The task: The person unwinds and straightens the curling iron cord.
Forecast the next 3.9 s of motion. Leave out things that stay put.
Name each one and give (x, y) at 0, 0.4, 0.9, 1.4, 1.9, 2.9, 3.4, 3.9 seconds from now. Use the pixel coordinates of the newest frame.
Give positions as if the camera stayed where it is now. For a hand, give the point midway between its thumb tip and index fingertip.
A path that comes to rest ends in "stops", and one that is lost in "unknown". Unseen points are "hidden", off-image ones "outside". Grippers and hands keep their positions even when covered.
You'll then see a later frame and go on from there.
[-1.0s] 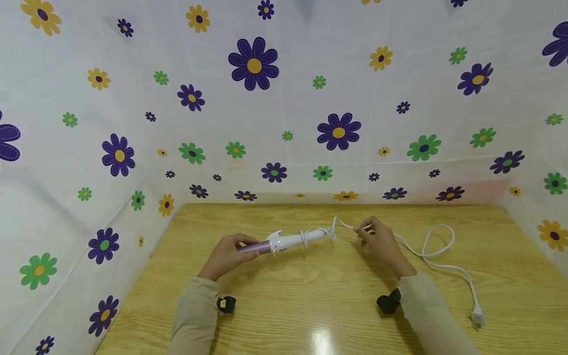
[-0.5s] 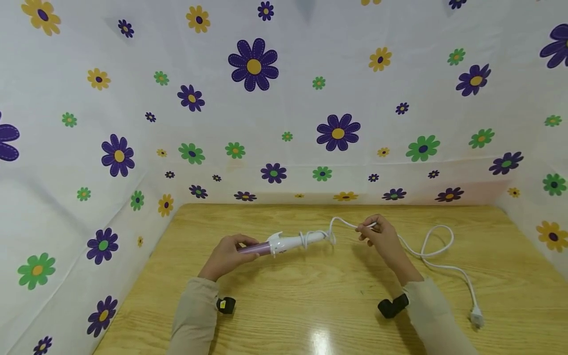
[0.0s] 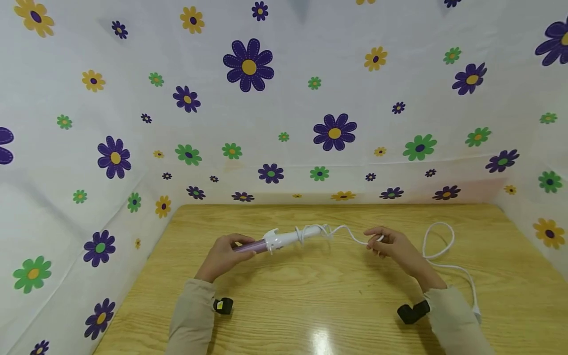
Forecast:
white and purple curling iron: (274, 241) (276, 240) (278, 246) (271, 254) (260, 248) (258, 254) stops
white power cord with plug: (422, 254) (419, 251) (422, 247) (406, 219) (412, 220) (421, 242) (398, 231) (396, 231)
left hand: (259, 246) (259, 245) (260, 248) (253, 255) (243, 253) (241, 258) stops
right hand: (367, 235) (364, 246) (371, 237) (383, 220) (393, 225) (372, 233) (340, 238) (323, 241)

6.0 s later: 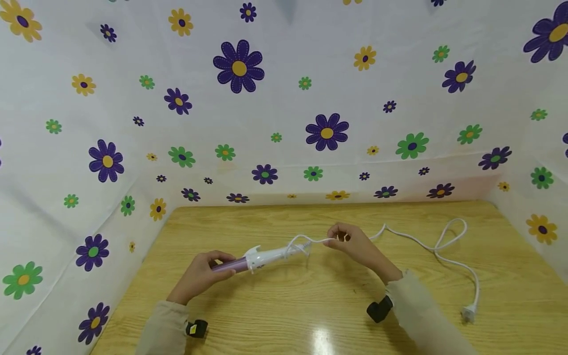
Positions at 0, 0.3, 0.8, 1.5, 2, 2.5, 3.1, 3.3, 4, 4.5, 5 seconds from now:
white and purple curling iron: (257, 259) (253, 257) (252, 254) (251, 259) (250, 262) (254, 261) (257, 254) (256, 253) (262, 275) (241, 257) (229, 250)
white power cord with plug: (389, 229) (390, 226) (392, 223) (395, 220) (397, 218) (393, 224) (390, 228) (392, 227) (394, 223) (399, 218) (401, 216)
left hand: (239, 263) (235, 261) (233, 258) (233, 263) (232, 266) (236, 264) (239, 259) (239, 260) (242, 274) (224, 261) (214, 257)
right hand: (327, 240) (338, 244) (343, 248) (343, 235) (351, 217) (345, 231) (340, 255) (341, 251) (348, 231) (362, 223) (375, 225)

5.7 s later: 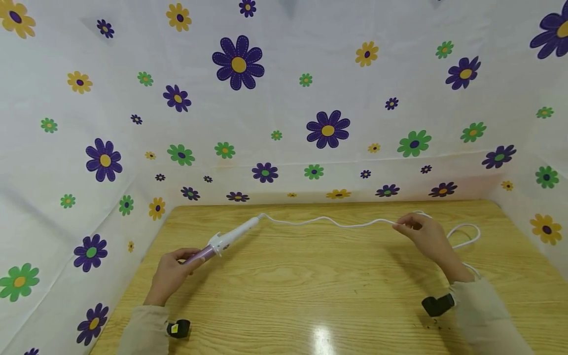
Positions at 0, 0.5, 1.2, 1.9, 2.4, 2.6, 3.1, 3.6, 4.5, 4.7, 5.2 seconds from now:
white and purple curling iron: (220, 244) (231, 252) (248, 281) (261, 295) (258, 298) (262, 295) stops
white power cord with plug: (401, 223) (399, 220) (393, 219) (391, 221) (394, 223) (393, 222) (391, 226) (387, 226) (390, 225) (396, 221) (385, 219)
left hand: (207, 251) (217, 259) (245, 292) (269, 295) (260, 285) (255, 266) (283, 235) (302, 228) (311, 235) (309, 232) (304, 222)
right hand: (392, 223) (380, 226) (362, 235) (360, 239) (364, 240) (369, 235) (390, 227) (387, 232) (386, 220) (392, 215) (384, 214)

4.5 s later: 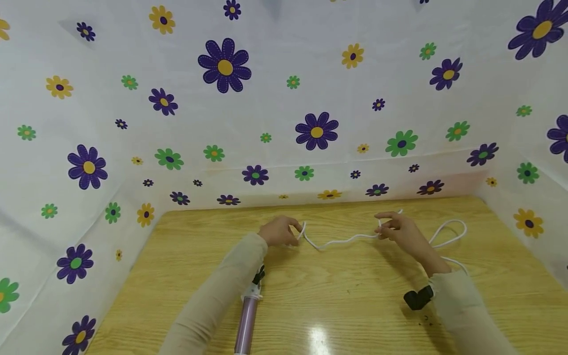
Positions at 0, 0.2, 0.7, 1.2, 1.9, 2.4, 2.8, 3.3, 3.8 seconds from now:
white power cord with plug: (380, 224) (386, 220) (375, 218) (372, 218) stops
left hand: (303, 236) (301, 233) (296, 223) (294, 217) (331, 225) (342, 231) (337, 236) (328, 232) (325, 231)
right hand: (376, 219) (382, 214) (375, 213) (396, 209) (434, 237) (440, 255) (439, 258) (469, 249) (475, 256)

